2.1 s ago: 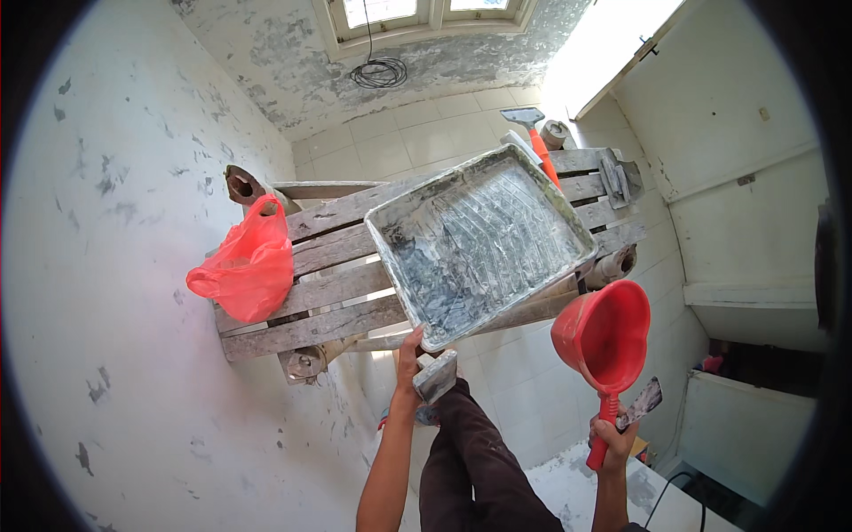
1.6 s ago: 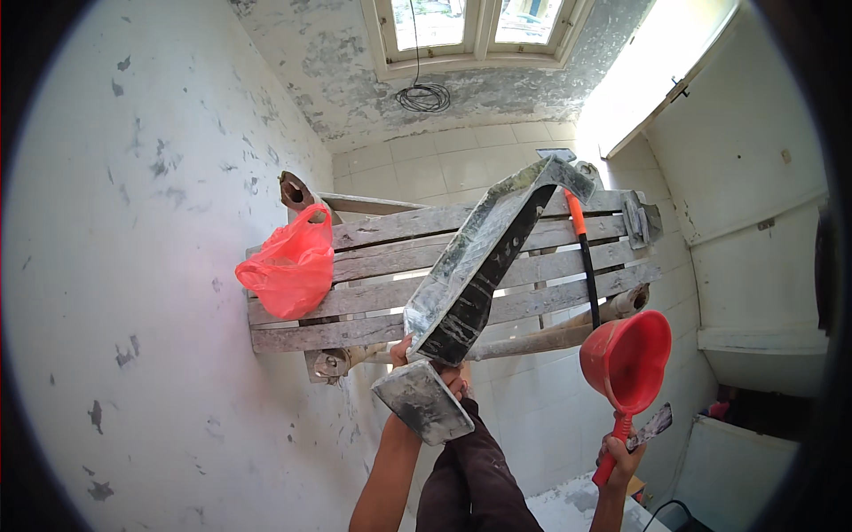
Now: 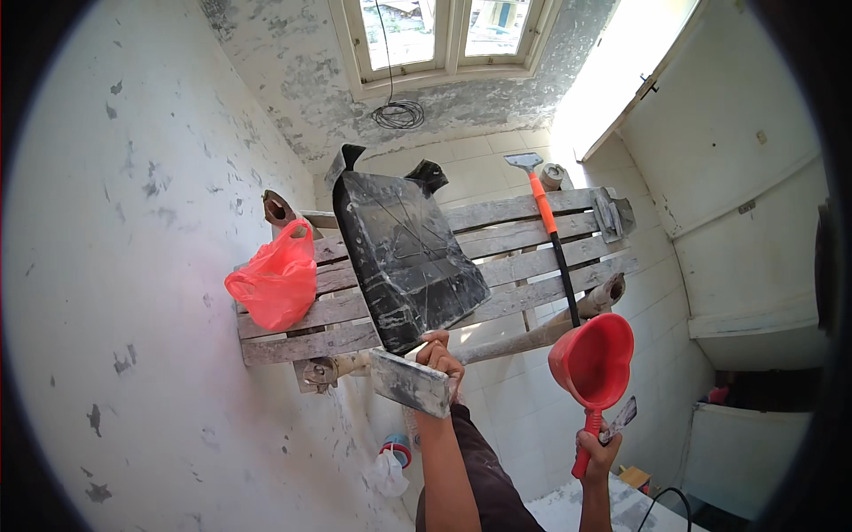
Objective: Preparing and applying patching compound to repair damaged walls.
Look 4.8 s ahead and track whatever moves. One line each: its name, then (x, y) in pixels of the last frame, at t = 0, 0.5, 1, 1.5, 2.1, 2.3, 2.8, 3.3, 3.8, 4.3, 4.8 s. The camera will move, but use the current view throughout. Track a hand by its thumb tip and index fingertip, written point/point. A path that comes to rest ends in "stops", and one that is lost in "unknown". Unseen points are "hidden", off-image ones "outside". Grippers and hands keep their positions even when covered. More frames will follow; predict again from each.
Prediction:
black paint tray with white residue: (403, 253) (484, 268) (435, 294) (401, 277) stops
red heart-shaped water dipper: (594, 363) (609, 363) (581, 357) (467, 323) (429, 311) (430, 307) (326, 331) (332, 310) (320, 313) stops
small putty knife: (619, 420) (635, 420) (616, 425) (522, 385) (486, 365) (506, 363) (393, 390) (371, 354) (409, 350) (326, 255) (269, 272)
rectangular plastering float: (410, 383) (504, 427) (394, 409) (412, 429) (396, 424) (378, 441) (343, 462) (336, 457) (247, 363) (227, 333) hidden
left hand: (423, 340)/(425, 336) (494, 376)/(496, 368) (389, 372)/(388, 368) (405, 392)/(397, 379) (392, 392)/(396, 383) (364, 420)/(380, 417) (334, 461)/(340, 445) (323, 458)/(330, 442) (238, 357)/(252, 352) (239, 321)/(237, 321) (254, 311)/(252, 321)
right hand: (582, 435)/(590, 419) (597, 432)/(605, 418) (575, 441)/(590, 416) (504, 398)/(505, 375) (470, 378)/(476, 348) (472, 385)/(474, 359) (367, 400)/(372, 395) (352, 372)/(360, 374) (391, 361)/(388, 347) (332, 277)/(338, 257) (288, 267)/(285, 265)

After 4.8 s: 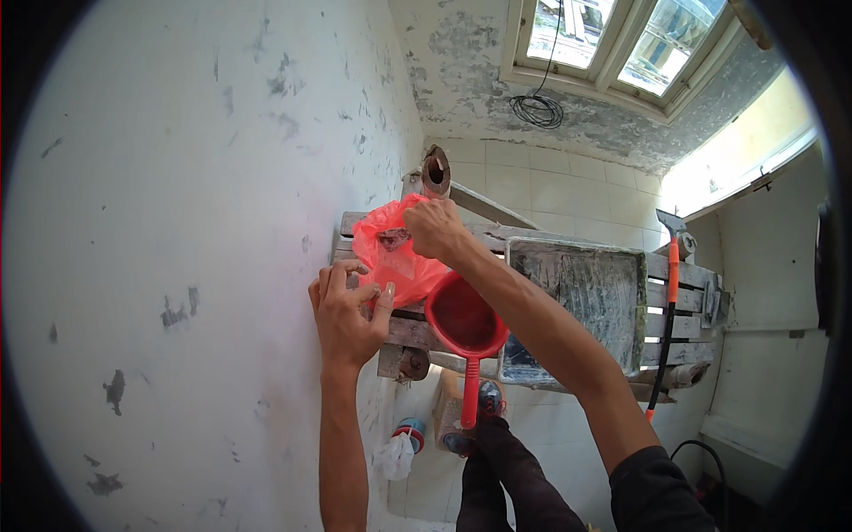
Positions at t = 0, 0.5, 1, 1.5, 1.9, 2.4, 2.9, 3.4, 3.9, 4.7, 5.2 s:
black paint tray with white residue: (580, 301) (580, 301) (580, 301) (580, 301) (580, 301) (580, 301) (580, 301) (580, 301) (580, 301) (580, 301) (580, 320)
small putty knife: (398, 238) (403, 206) (414, 220) (417, 231) (416, 234) (395, 241) (420, 238) (439, 243) (516, 274) (534, 351) (545, 360)
left hand: (390, 290)/(377, 298) (367, 306)/(356, 274) (363, 307)/(358, 271) (381, 293)/(377, 245) (401, 296)/(397, 245) (390, 304)/(377, 248) (379, 295)/(359, 248) (362, 302)/(350, 285) (417, 444)/(401, 429) (491, 379)/(483, 365) (497, 373)/(494, 359)
right hand: (425, 241)/(421, 237) (414, 221)/(414, 219) (432, 237)/(432, 230) (428, 234)/(420, 225) (417, 236)/(414, 236) (403, 247)/(396, 240) (441, 245)/(430, 232) (463, 254)/(450, 234) (545, 293)/(524, 266) (558, 369)/(547, 348) (567, 380)/(555, 360)

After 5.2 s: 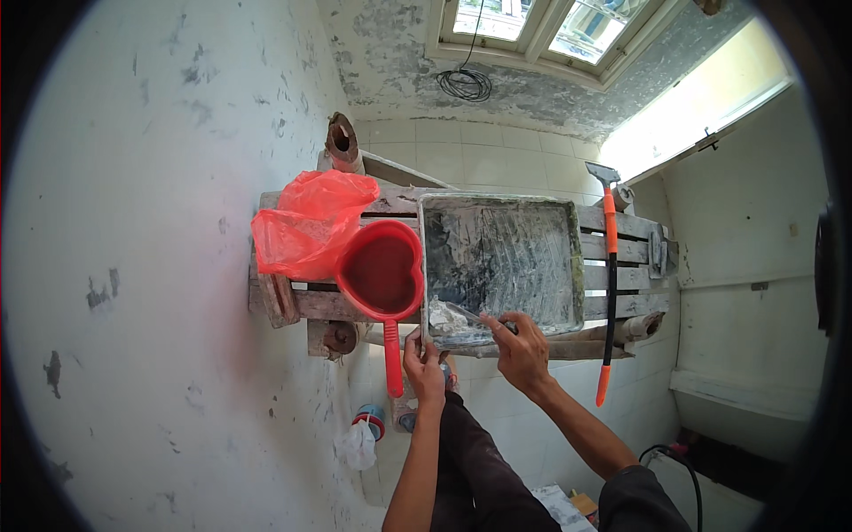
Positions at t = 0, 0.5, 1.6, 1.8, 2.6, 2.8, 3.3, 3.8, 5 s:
black paint tray with white residue: (501, 267) (530, 267) (538, 267) (539, 265) (539, 268) (539, 269) (539, 268) (531, 263) (540, 269)
small putty knife: (477, 319) (508, 313) (510, 309) (511, 298) (505, 307) (503, 310) (526, 297) (524, 282) (536, 323)
left hand: (431, 339)/(426, 325) (457, 339)/(452, 328) stops
right hand: (505, 339)/(486, 317) (526, 340)/(525, 313) (527, 317)/(514, 307) (530, 309)/(517, 299) (510, 328)/(503, 315) (508, 330)/(501, 317) (538, 312)/(529, 299) (541, 284)/(528, 274) (553, 327)/(544, 312)

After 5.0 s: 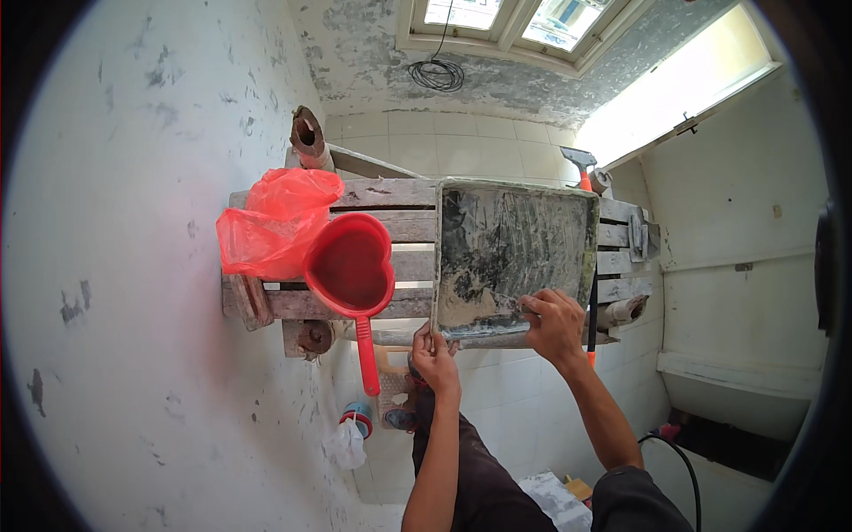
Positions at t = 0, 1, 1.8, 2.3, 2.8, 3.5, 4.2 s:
black paint tray with white residue: (516, 257) (515, 254) (513, 251) (524, 253) (475, 225) (496, 232) (495, 232)
red heart-shaped water dipper: (349, 266) (349, 266) (349, 266) (374, 270) (524, 275) (530, 285) (531, 286)
small putty knife: (514, 314) (514, 300) (475, 309) stops
right hand: (533, 316)/(524, 301) (538, 311)/(528, 295) (400, 341)/(401, 328) (390, 340)/(386, 339) (539, 365)/(527, 351) (538, 357)/(535, 347) (539, 360)/(539, 346)

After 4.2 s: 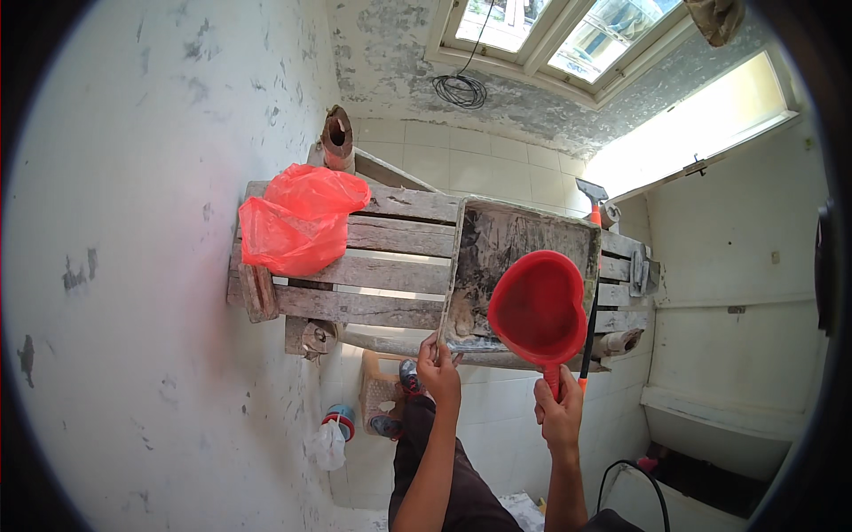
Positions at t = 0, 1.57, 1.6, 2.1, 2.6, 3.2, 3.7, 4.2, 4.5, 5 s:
black paint tray with white residue: (506, 254) (507, 258) (506, 258) (534, 274) (525, 281) stops
red heart-shaped water dipper: (538, 310) (553, 306) (553, 306) (448, 292) (376, 278) stops
small putty knife: (483, 326) (483, 326) (483, 326) (483, 326) (483, 326) (504, 333) (529, 317) (503, 326) (494, 331) (480, 332)
right hand: (539, 381)/(539, 367) (550, 379)/(546, 369) (549, 378)/(545, 369) (464, 387)/(454, 369) (379, 355)/(383, 345) (513, 339)/(524, 329) (541, 324)/(548, 312) (512, 335)/(518, 325) (502, 340)/(509, 329) (481, 341)/(492, 334)

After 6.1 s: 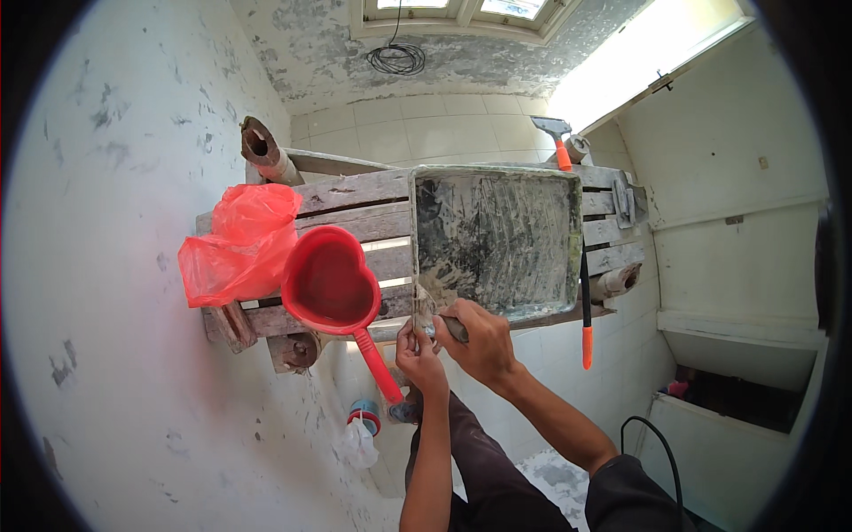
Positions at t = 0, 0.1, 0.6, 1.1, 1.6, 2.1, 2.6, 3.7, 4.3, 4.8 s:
black paint tray with white residue: (498, 246) (500, 245) (500, 249) (496, 273) (505, 273) (506, 242) (504, 251) (501, 254) (493, 260) (492, 252)
small putty knife: (439, 317) (441, 317) (476, 307) (490, 261) (488, 246) (488, 268) (490, 286) (469, 336) (471, 338) (473, 344)
left hand: (421, 329)/(416, 321) (423, 328)/(417, 319) (422, 327)/(418, 320) (420, 327)/(416, 317) (421, 328)/(416, 319) (419, 327)/(418, 320) (421, 327)/(419, 320) (419, 322)/(419, 321) (413, 341)/(416, 343) (425, 349)/(421, 351)
right hand: (439, 322)/(451, 317) (440, 320)/(450, 316) (468, 308)/(478, 302) (488, 253)/(486, 253) (476, 251)/(473, 249) (483, 272)/(477, 273) (491, 290)/(487, 291) (456, 371)/(454, 359) (465, 365)/(471, 330) (469, 377)/(476, 343)

